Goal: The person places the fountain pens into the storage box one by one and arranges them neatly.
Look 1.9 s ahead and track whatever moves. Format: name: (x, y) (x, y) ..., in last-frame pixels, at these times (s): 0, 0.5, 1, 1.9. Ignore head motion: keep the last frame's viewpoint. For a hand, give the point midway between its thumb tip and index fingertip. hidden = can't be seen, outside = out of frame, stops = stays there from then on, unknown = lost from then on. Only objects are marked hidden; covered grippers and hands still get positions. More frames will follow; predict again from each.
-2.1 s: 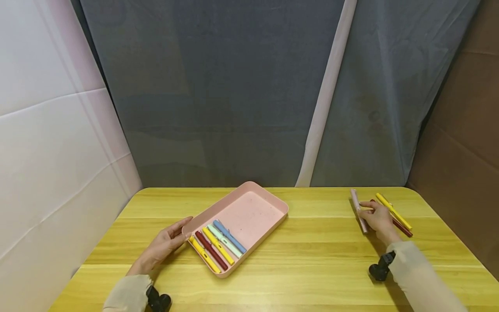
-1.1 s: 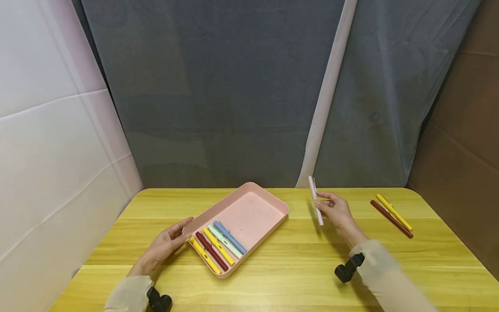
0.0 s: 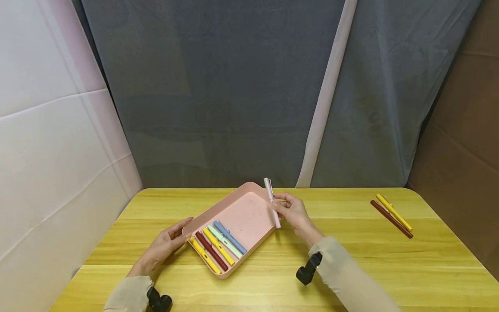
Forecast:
pale pink fountain pen: (273, 203) (263, 205) (253, 209) (239, 225)
right hand: (262, 200) (252, 203) (242, 206) (229, 222)

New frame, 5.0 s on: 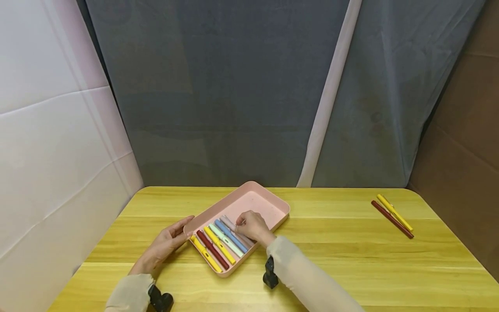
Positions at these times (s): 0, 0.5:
right hand: (226, 227) (235, 216)

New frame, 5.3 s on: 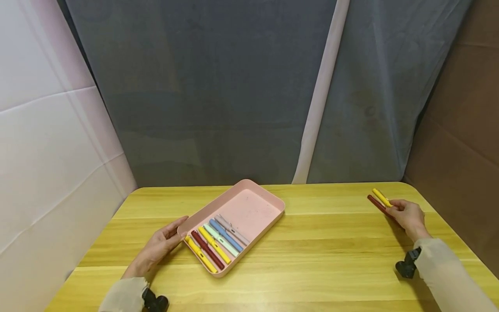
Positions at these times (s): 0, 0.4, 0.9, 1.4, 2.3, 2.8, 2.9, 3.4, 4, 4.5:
dark red fountain pen: (388, 213) (387, 212) (384, 212) (380, 212) (373, 213) (362, 207) (361, 206) (351, 203) (333, 198) (319, 194)
right hand: (376, 205) (374, 207) (372, 210) (366, 211) (360, 211) (350, 205) (348, 204) (339, 199) (323, 194) (309, 191)

